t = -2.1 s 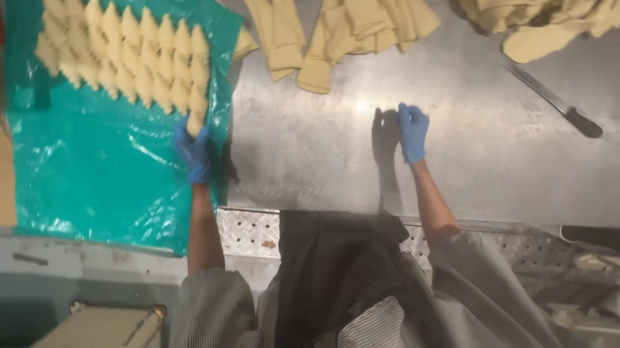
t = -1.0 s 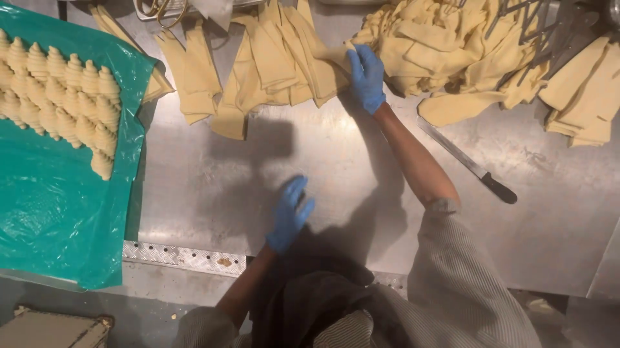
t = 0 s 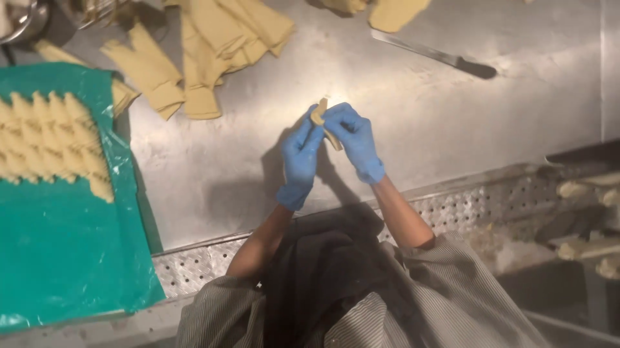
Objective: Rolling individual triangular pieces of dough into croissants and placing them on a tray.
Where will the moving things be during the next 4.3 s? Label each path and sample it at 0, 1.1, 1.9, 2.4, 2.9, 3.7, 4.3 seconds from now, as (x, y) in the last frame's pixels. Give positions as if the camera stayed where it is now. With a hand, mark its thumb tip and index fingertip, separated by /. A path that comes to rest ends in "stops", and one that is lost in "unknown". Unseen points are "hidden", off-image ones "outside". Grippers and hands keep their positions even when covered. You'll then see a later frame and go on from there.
dough triangle for a croissant: (322, 118) (332, 129) (318, 130) (247, 148) (215, 176) (310, 152) (310, 157)
flat dough triangle: (327, 128) (336, 134) (336, 129) (367, 22) (251, 20) hidden hidden
left hand: (319, 128)/(315, 107) (321, 135)/(325, 125) (301, 131)/(310, 124) (216, 179)/(225, 166) (213, 189)/(213, 175) (315, 175)/(304, 167) (338, 208)/(321, 178)
right hand: (326, 123)/(322, 123) (339, 130)/(339, 127) (336, 126)/(331, 124) (394, 21)/(387, 3) (248, 62)/(255, 50) (308, 134)/(299, 130) (304, 144)/(300, 145)

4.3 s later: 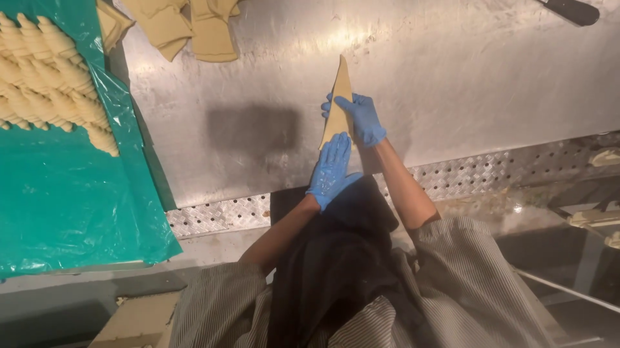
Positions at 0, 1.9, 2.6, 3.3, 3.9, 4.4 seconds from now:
dough triangle for a croissant: (338, 114) (342, 95) (342, 95) (339, 85) (354, 86) (345, 75)
left hand: (361, 175)/(347, 140) (350, 167)/(321, 133) (341, 175)/(318, 136) (338, 173)/(334, 134) (350, 179)/(346, 140) (343, 161)/(336, 125)
right hand: (335, 99)/(329, 98) (372, 35)/(379, 16) (347, 158)/(358, 130) (335, 164)/(338, 134) (338, 160)/(347, 132) (335, 152)/(339, 125)

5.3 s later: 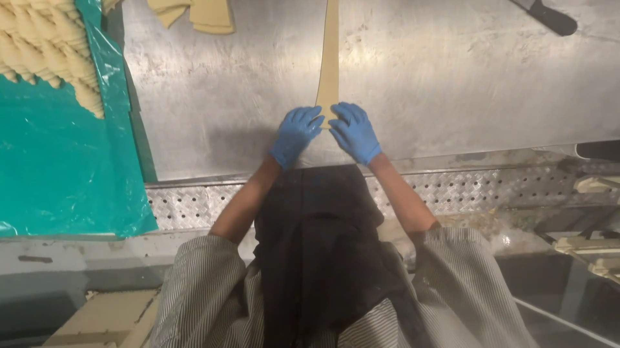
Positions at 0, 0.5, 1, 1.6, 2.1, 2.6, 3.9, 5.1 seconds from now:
dough triangle for a croissant: (328, 92) (329, 88) (328, 78) (328, 71) (329, 69) (339, 76) (384, 134) (391, 144)
left hand: (319, 129)/(321, 114) (322, 126)/(323, 114) (323, 122)/(327, 102) (324, 110)/(328, 92) (326, 107)/(334, 79) (337, 90)/(335, 61) (375, 141)/(384, 120) (383, 154)/(395, 129)
right hand: (332, 129)/(332, 118) (332, 126)/(333, 118) (329, 119)/(330, 107) (329, 110)/(331, 96) (331, 105)/(334, 90) (332, 102)/(347, 54) (388, 147)/(401, 140) (399, 151)/(416, 149)

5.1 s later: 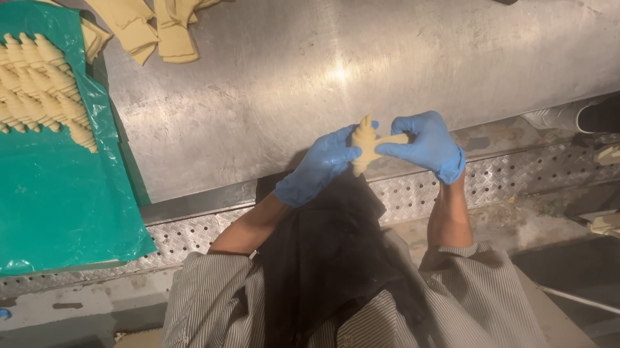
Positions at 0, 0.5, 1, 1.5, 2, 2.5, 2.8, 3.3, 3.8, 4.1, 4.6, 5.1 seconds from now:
dough triangle for a croissant: (365, 144) (363, 144) (365, 139) (364, 142) (360, 140) (345, 135) (265, 131) (71, 131) (92, 130) (96, 144) stops
flat dough triangle: hidden hidden hidden hidden hidden hidden hidden outside outside outside outside (280, 65)
left hand: (359, 154)/(370, 130) (359, 149)/(372, 130) (357, 145)/(371, 128) (354, 146)/(370, 128) (359, 150)/(371, 125) (332, 147)/(344, 122) (238, 148)/(249, 126) (60, 136)/(46, 128) (84, 133)/(68, 124) (73, 137)/(56, 136) (174, 98)/(163, 92) (277, 89)/(290, 84)
right hand: (377, 149)/(394, 146) (377, 149)/(391, 145) (378, 144)/(388, 143) (377, 142)/(389, 143) (375, 144)/(383, 145) (352, 136)/(358, 132) (247, 128)/(236, 114) (200, 102)/(201, 96) (246, 21)/(255, 15) outside outside (302, 92)/(298, 92)

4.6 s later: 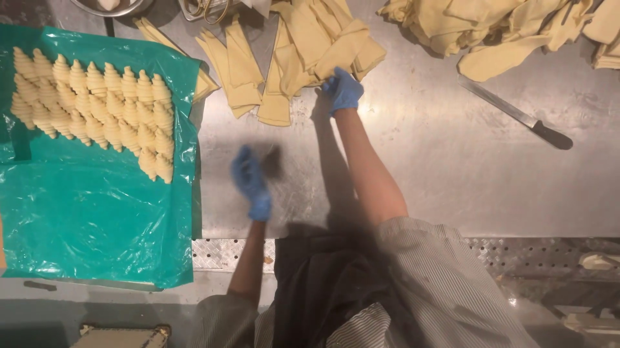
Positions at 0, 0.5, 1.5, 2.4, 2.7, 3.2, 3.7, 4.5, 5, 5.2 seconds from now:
flat dough triangle: (341, 52) (350, 153) (366, 204) (352, 203) (351, 202) (352, 192) (358, 165) (362, 141) (355, 173) (355, 173)
left hand: (253, 159)/(245, 151) (336, 166)/(345, 161) (360, 215)/(360, 208) (344, 230)/(345, 225) (358, 248)/(346, 226) (363, 239)/(356, 211) (366, 237)/(359, 210) (363, 229)/(361, 209) (362, 233)/(343, 205) (355, 232)/(334, 203)
right hand: (338, 65)/(338, 67) (358, 175)/(353, 171) (366, 173)/(353, 172) (352, 186)/(342, 185) (350, 184)/(341, 184) (356, 174)/(346, 175) (368, 120)/(357, 122) (376, 44)/(370, 55) unknown

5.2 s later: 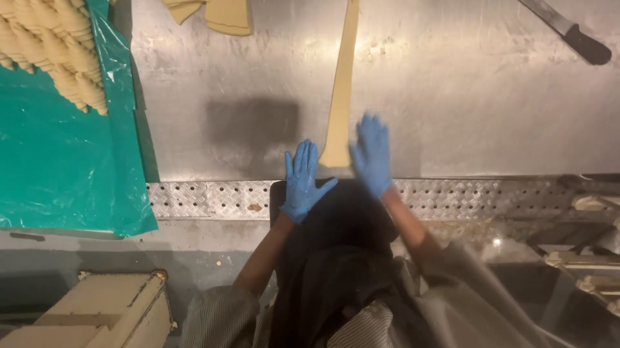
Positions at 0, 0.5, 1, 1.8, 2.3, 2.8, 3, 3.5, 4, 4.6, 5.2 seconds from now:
flat dough triangle: (340, 106) (340, 106) (329, 110) (329, 104) (328, 103) (330, 114) (329, 115) (328, 116) (327, 116) (336, 102) (389, 136)
left hand: (337, 180)/(311, 145) (331, 186)/(316, 153) (328, 191)/(324, 157) (327, 182)/(324, 144) (333, 172)/(324, 132) (322, 147)/(327, 136) (322, 150)/(327, 136) (323, 150)/(327, 133) (325, 143)/(327, 124) (332, 119)/(330, 92) (387, 148)/(391, 131)
right hand: (350, 140)/(356, 124) (337, 172)/(346, 147) (324, 180)/(330, 153) (323, 169)/(328, 143) (327, 155)/(329, 134) (330, 152)/(333, 143) (330, 151)/(330, 140) (328, 149)/(331, 140) (328, 144)/(329, 131) (328, 136)/(333, 89) (396, 147)/(409, 143)

